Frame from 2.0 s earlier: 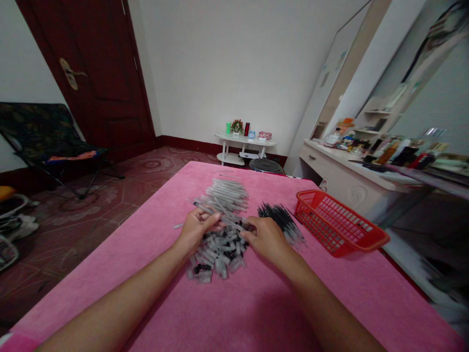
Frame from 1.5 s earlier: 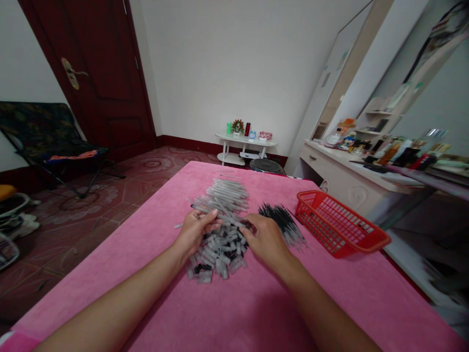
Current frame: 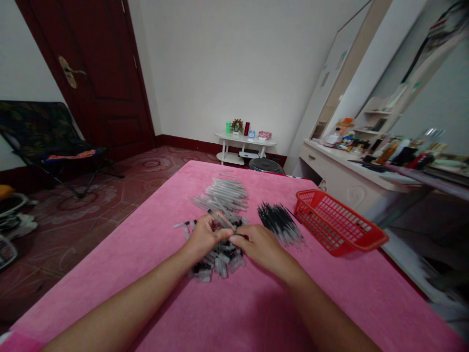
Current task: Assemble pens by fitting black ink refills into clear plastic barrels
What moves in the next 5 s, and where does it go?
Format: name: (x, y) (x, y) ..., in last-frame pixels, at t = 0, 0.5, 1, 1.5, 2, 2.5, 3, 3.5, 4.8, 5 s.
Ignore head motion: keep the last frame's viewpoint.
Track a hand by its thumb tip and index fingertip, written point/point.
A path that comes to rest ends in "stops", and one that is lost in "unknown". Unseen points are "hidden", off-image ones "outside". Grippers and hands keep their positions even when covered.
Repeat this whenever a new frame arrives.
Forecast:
clear pen with black refill: (227, 224) (308, 193) hidden hidden hidden hidden hidden hidden hidden hidden
clear pen barrel: (183, 224) (183, 224) (186, 223) (200, 208) (213, 215) (213, 215) (213, 216) (211, 213) (200, 203) (199, 203)
black ink refill: hidden hidden hidden hidden hidden hidden (266, 222) (251, 219) hidden hidden
left hand: (235, 231)/(229, 229) (191, 201)/(190, 202) (191, 224)/(190, 225) (203, 210)/(204, 210) (210, 218)/(218, 213) (207, 219)/(215, 216) (208, 220)/(216, 216) (206, 216)/(213, 213) (200, 207)/(205, 204) (200, 207)/(204, 204)
right hand: (233, 239)/(236, 247) (313, 201)/(312, 201) (272, 211)/(266, 205) (246, 226)/(237, 223) (251, 221)/(245, 220) (267, 233)/(270, 230) (270, 230)/(271, 229) (262, 224)/(258, 224) (253, 223)/(251, 224) (252, 242)/(247, 241)

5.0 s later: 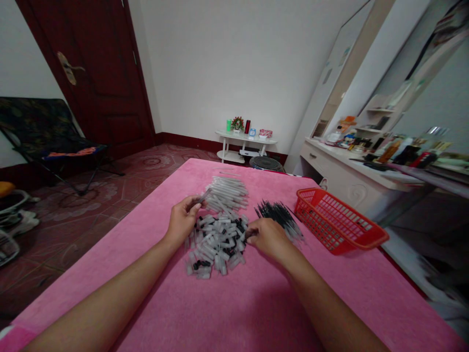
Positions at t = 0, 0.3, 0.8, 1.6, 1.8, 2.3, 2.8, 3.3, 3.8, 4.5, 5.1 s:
clear pen barrel: (199, 200) (200, 203) (210, 211) (218, 215) (220, 215) (225, 218) (227, 219) (227, 220) (226, 220) (226, 218) (197, 199)
left hand: (200, 205)/(204, 201) (203, 207)/(208, 205) (207, 216)/(215, 212) (212, 219)/(219, 216) (212, 221)/(221, 217) (213, 223)/(222, 219) (212, 223)/(225, 218) (213, 224)/(225, 219) (214, 224)/(225, 220) (214, 223)/(224, 219) (206, 202)/(202, 200)
right hand: (252, 240)/(247, 238) (249, 245)/(245, 240) (254, 249)/(250, 245) (245, 226)/(240, 221) (245, 226)/(241, 223) (244, 228)/(240, 225) (243, 220)/(243, 228) (244, 219)/(246, 234) (242, 221)/(243, 231) (244, 218)/(245, 233) (246, 240)/(242, 236)

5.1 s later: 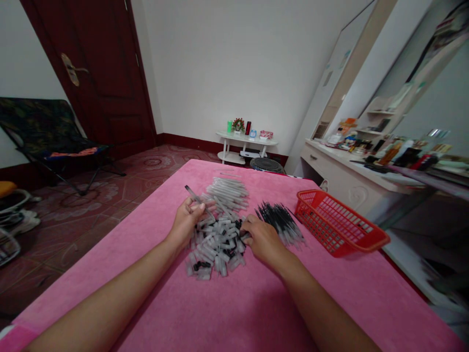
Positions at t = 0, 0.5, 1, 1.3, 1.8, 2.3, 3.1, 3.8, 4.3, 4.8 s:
clear pen barrel: (198, 200) (205, 206) (210, 210) (214, 211) (215, 217) (222, 219) (322, 198) hidden hidden hidden
clear pen barrel: hidden hidden hidden hidden hidden hidden (210, 205) (219, 213) (215, 215) (219, 214)
black ink refill: hidden hidden hidden hidden hidden hidden hidden hidden (266, 219) (242, 221)
left hand: (206, 203)/(203, 201) (213, 207)/(209, 203) (216, 208)/(211, 206) (220, 211)/(214, 207) (225, 217)/(216, 217) (232, 224)/(223, 221) (213, 210)/(218, 205) (215, 220)/(227, 215) (216, 220)/(219, 217) (215, 217)/(221, 213)
right hand: (246, 241)/(242, 238) (244, 219)/(243, 219) (240, 219)/(243, 218) (237, 222)/(240, 221) (240, 223)/(245, 226) (234, 229)/(240, 229) (315, 199)/(313, 197) (267, 229)/(268, 229) (264, 219)/(264, 222) (250, 232)/(243, 228)

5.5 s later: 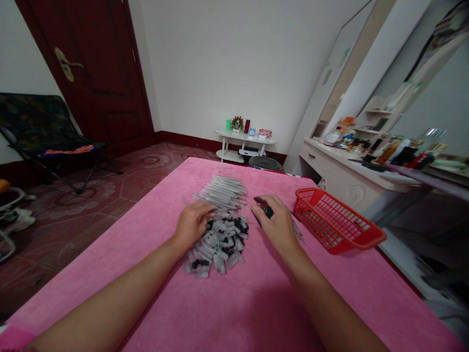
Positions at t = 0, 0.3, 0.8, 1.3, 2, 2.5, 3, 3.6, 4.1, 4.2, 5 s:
clear pen barrel: (215, 210) (195, 200) (199, 202) (214, 211) (223, 214) (224, 215) (225, 217) (226, 217) (226, 217) (226, 217) (201, 201)
left hand: (213, 214)/(218, 210) (199, 201)/(200, 196) (203, 205)/(205, 201) (212, 214)/(217, 211) (218, 219)/(224, 215) (218, 221)/(224, 217) (220, 221)/(225, 218) (221, 222)/(226, 219) (221, 221)/(226, 219) (221, 222)/(226, 219) (207, 201)/(202, 198)
right hand: (254, 207)/(253, 201) (251, 227)/(247, 225) (250, 229)/(249, 230) (242, 217)/(241, 221) (239, 222)/(238, 219) (240, 222)/(237, 219) (238, 221)/(239, 223) (237, 220)/(239, 225) (239, 220)/(240, 230) (237, 221)/(238, 226) (243, 233)/(241, 234)

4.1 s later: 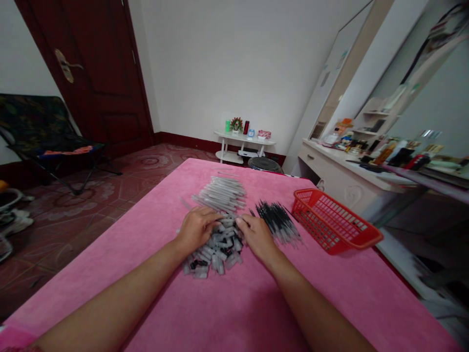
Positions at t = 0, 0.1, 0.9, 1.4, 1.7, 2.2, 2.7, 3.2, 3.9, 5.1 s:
clear pen barrel: (224, 218) (224, 218) (199, 202) (209, 207) (209, 208) (208, 207) (209, 207) (208, 208) (217, 214) (320, 195)
left hand: (219, 222)/(224, 219) (219, 223)/(224, 219) (206, 202)/(201, 199) (212, 205)/(208, 202) (212, 206)/(208, 202) (212, 205)/(207, 203) (212, 205)/(206, 201) (211, 205)/(205, 201) (219, 212)/(209, 209) (187, 208)/(195, 205)
right hand: (237, 221)/(238, 230) (236, 222)/(237, 227) (241, 234)/(239, 234) (236, 218)/(243, 217) (235, 221)/(242, 220) (242, 215)/(242, 213) (236, 219)/(242, 218) (236, 219)/(241, 219) (236, 226)/(234, 225) (323, 204)/(329, 205)

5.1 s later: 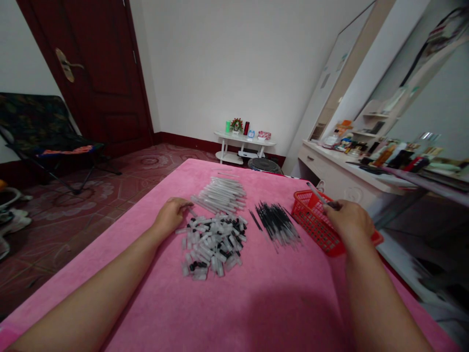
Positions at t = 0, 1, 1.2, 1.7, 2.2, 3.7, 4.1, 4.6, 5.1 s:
clear pen barrel: (193, 204) (203, 205) (204, 206) (209, 209) (215, 214) (216, 214) (223, 218) (225, 219) (227, 222)
black ink refill: (256, 220) (256, 221) (249, 215) (241, 216) hidden hidden hidden hidden hidden
left hand: (187, 209)/(195, 206) (193, 214)/(206, 207) (193, 214)/(207, 207) (197, 214)/(208, 209) (202, 218)/(214, 214) (204, 218)/(217, 214) (209, 223)/(223, 219) (209, 226)/(225, 222) (211, 227)/(226, 225)
right hand: (323, 205)/(329, 206) (268, 225)/(266, 226) (261, 224)/(259, 224) (255, 221)/(253, 222) (252, 224)/(250, 226) (234, 237)/(234, 234) (235, 228)/(232, 225) (235, 229)/(233, 225) (236, 226)/(236, 235)

